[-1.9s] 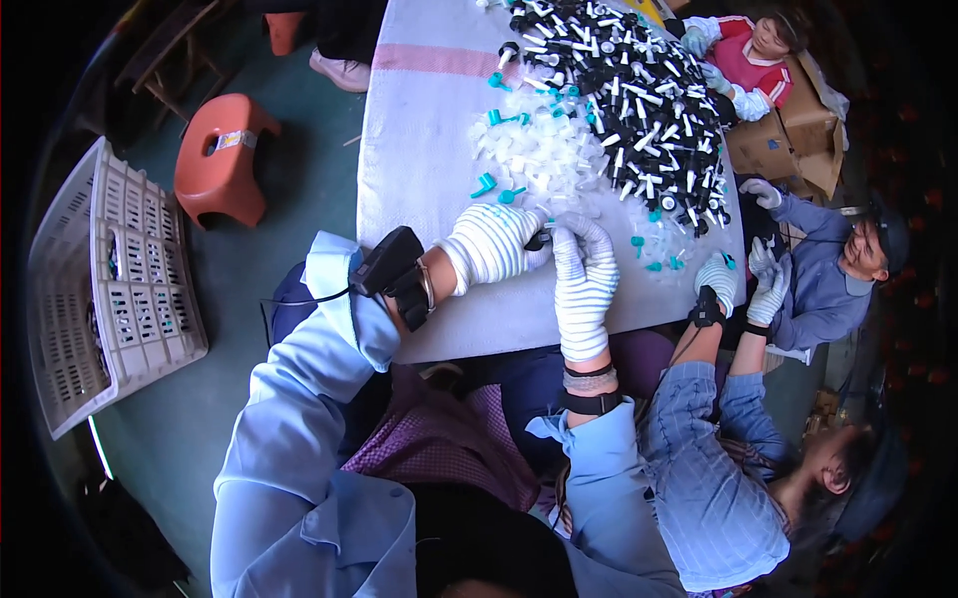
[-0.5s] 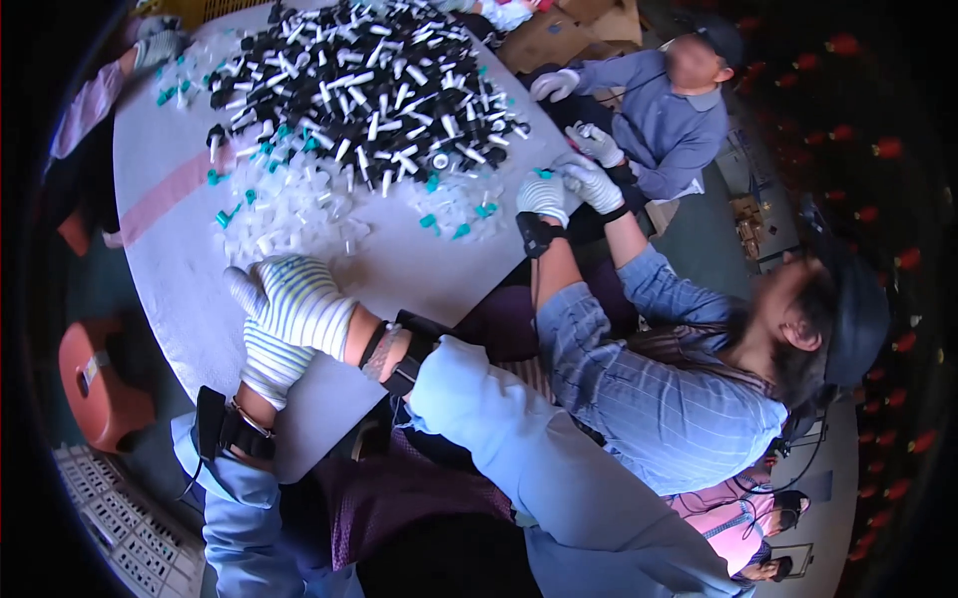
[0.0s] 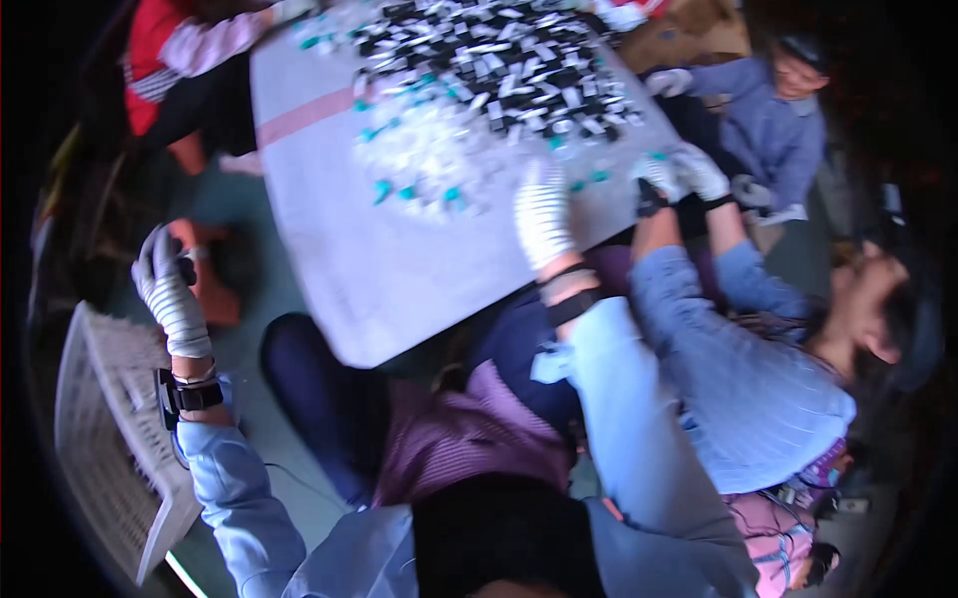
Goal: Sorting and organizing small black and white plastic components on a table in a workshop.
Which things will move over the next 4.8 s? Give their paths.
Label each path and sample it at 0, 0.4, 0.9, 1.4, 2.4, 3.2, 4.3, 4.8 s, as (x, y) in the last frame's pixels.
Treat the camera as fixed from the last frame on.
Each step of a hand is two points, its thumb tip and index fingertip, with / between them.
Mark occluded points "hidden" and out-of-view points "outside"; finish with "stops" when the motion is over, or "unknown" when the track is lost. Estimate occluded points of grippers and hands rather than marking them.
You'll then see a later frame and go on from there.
black pump head with white stem: hidden hidden hidden hidden (398, 228) (421, 245) hidden (289, 308)
left hand: (162, 256)/(163, 244) (107, 407)/(108, 396) (180, 220)/(171, 204) (486, 132)/(496, 117) (411, 247)/(401, 230) (441, 256)/(420, 239) (436, 244)/(421, 247) (316, 292)/(307, 299)
right hand: (510, 182)/(507, 168) (459, 219)/(462, 202) (471, 199)/(475, 186) (475, 192)/(476, 178) (465, 182)/(464, 168) (427, 239)/(418, 221) (382, 221)/(374, 183) (463, 189)/(462, 175)

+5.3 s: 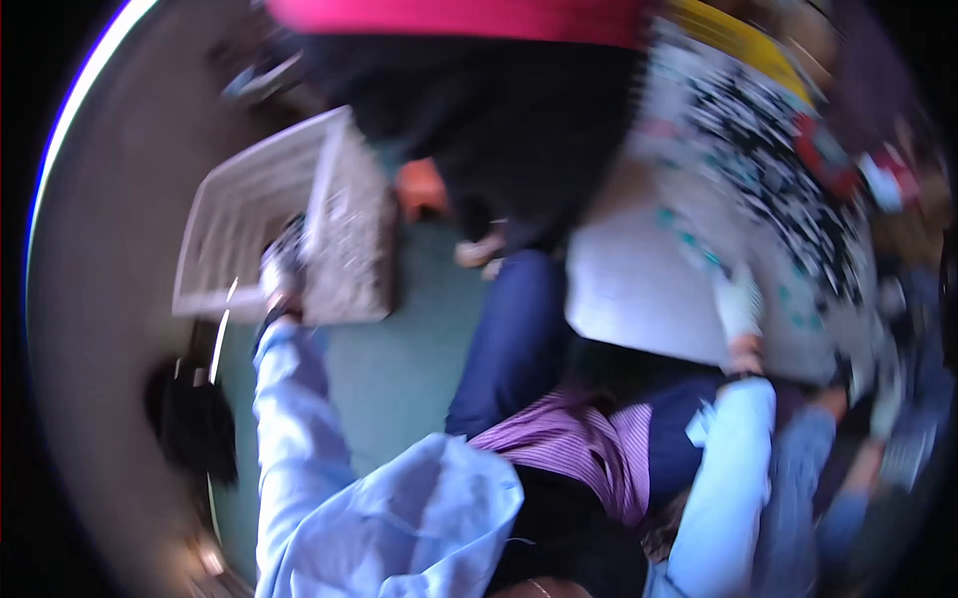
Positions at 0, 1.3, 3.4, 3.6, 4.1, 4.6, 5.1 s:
left hand: (289, 250)/(291, 239) (739, 247)/(742, 231) (664, 248)/(689, 262) (667, 243)/(679, 239) (257, 170)/(255, 165) (339, 124)/(338, 118) (702, 155)/(725, 153)
right hand: (711, 264)/(727, 260) (725, 260)/(734, 249) (660, 217)/(665, 242) (656, 230)/(662, 217) (719, 252)/(731, 238) (735, 259)/(750, 260) (711, 227)/(719, 229)

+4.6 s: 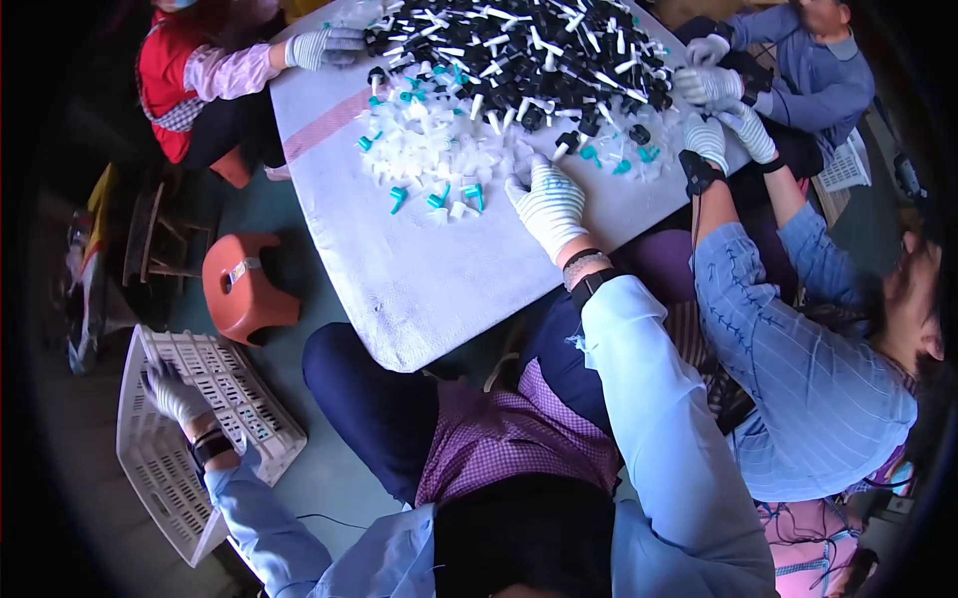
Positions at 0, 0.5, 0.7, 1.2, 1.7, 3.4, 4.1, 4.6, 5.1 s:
black pump head with white stem: hidden hidden hidden hidden (382, 139) hidden hidden hidden (434, 197)
left hand: (150, 366)/(147, 358) (416, 111)/(436, 88) (438, 98)/(457, 80) (366, 120)/(376, 107) (397, 146)/(393, 124) (548, 273)/(557, 261) (571, 261)/(584, 251) (555, 271)/(571, 265) (463, 201)/(454, 195)
right hand: (511, 178)/(528, 163) (461, 174)/(471, 168) (488, 177)/(503, 169) (444, 187)/(457, 176) (471, 186)/(472, 186) (435, 232)/(443, 192) (385, 187)/(411, 201) (407, 184)/(430, 197) (482, 122)/(468, 118)

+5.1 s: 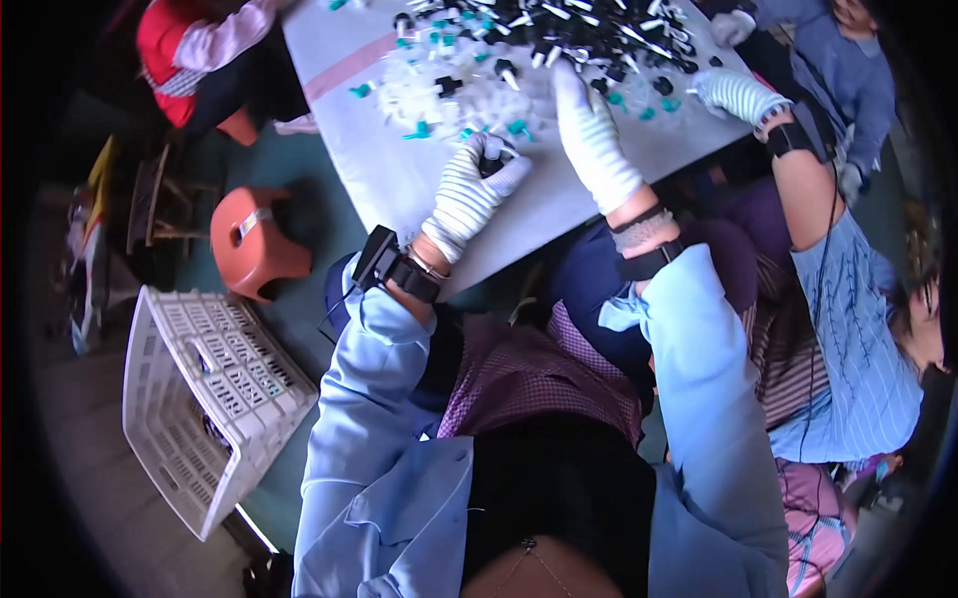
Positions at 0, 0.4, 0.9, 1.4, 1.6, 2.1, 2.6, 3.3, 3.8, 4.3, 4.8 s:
white slotted plastic crate: (210, 401) (210, 401) (210, 401) (210, 401) (210, 401) (210, 401) (210, 401) (210, 401) (210, 401) (210, 401) (221, 472)
black pump head with white stem: (491, 161) (460, 177) (486, 192) (500, 196) (508, 203) (531, 229) (507, 213) (496, 192) (370, 140) hidden hidden
left hand: (524, 168)/(513, 159) (492, 168)/(493, 171) (479, 162)/(510, 181) (503, 172)/(509, 164) (506, 173)/(517, 177) (530, 199)/(541, 205) (502, 179)/(517, 197) (508, 145)/(522, 154) (326, 113)/(339, 117) (203, 452)/(194, 460) (262, 468)/(262, 481)
right hand: (565, 82)/(539, 77) (530, 126)/(523, 124) (543, 129)/(535, 119) (553, 128)/(543, 124) (551, 137)/(543, 128) (562, 147)/(551, 142) (537, 159)/(531, 152) (525, 162)/(518, 151) (541, 156)/(548, 125) (544, 159)/(562, 137) (559, 147)/(566, 133)

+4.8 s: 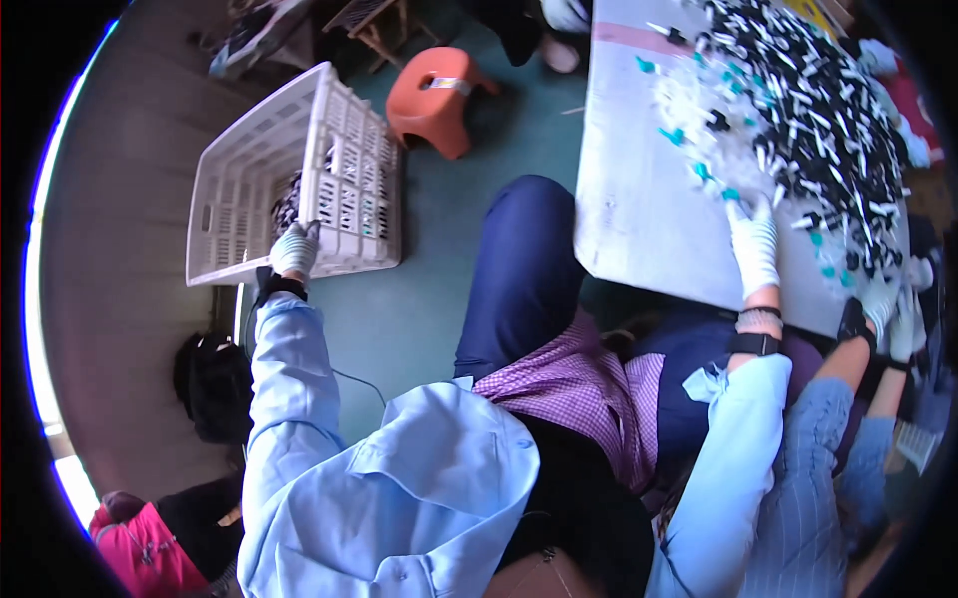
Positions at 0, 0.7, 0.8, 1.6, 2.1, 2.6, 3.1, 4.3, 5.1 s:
white slotted plastic crate: (299, 182) (315, 247) (290, 256) (305, 248) (318, 212) stops
black pump head with white stem: (717, 121) (717, 121) (717, 121) (717, 121) (717, 121) (717, 121) (733, 116) (721, 201) (723, 208)
left hand: (316, 225)/(304, 235) (264, 391)/(258, 382) (255, 358)/(249, 350) (369, 251)/(342, 219) (382, 199)/(373, 161) (700, 173)/(710, 155) (704, 137)/(708, 107) (729, 235)/(706, 217) (728, 240)/(713, 218)
right hand: (726, 199)/(737, 196) (722, 190)/(722, 186) (727, 193)/(728, 191) (727, 197)/(738, 188) (704, 188)/(721, 187) (738, 197)/(747, 181) (738, 201)/(753, 186) (729, 218)/(728, 176) (741, 223)/(741, 183)

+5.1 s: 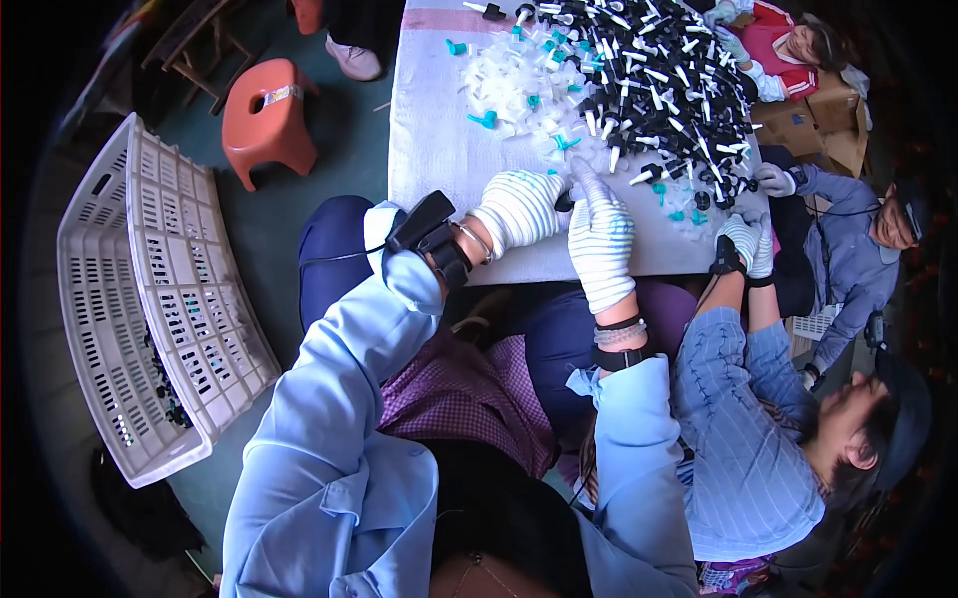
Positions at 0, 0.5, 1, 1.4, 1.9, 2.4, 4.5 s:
black pump head with white stem: (564, 200) (565, 199) (564, 202) (564, 204) (563, 207) (559, 204) (533, 197)
left hand: (572, 219)/(552, 198) (574, 213)/(555, 196) (569, 227)/(552, 216) (562, 221)/(549, 209) (563, 221)/(556, 202) (564, 217)/(552, 198) (542, 212)/(541, 170)
right hand: (585, 201)/(580, 162) (611, 180)/(612, 143) (525, 135)/(530, 162) (524, 138)/(540, 155) (627, 176)/(654, 157) (605, 160)/(631, 169) (552, 183)/(555, 175)

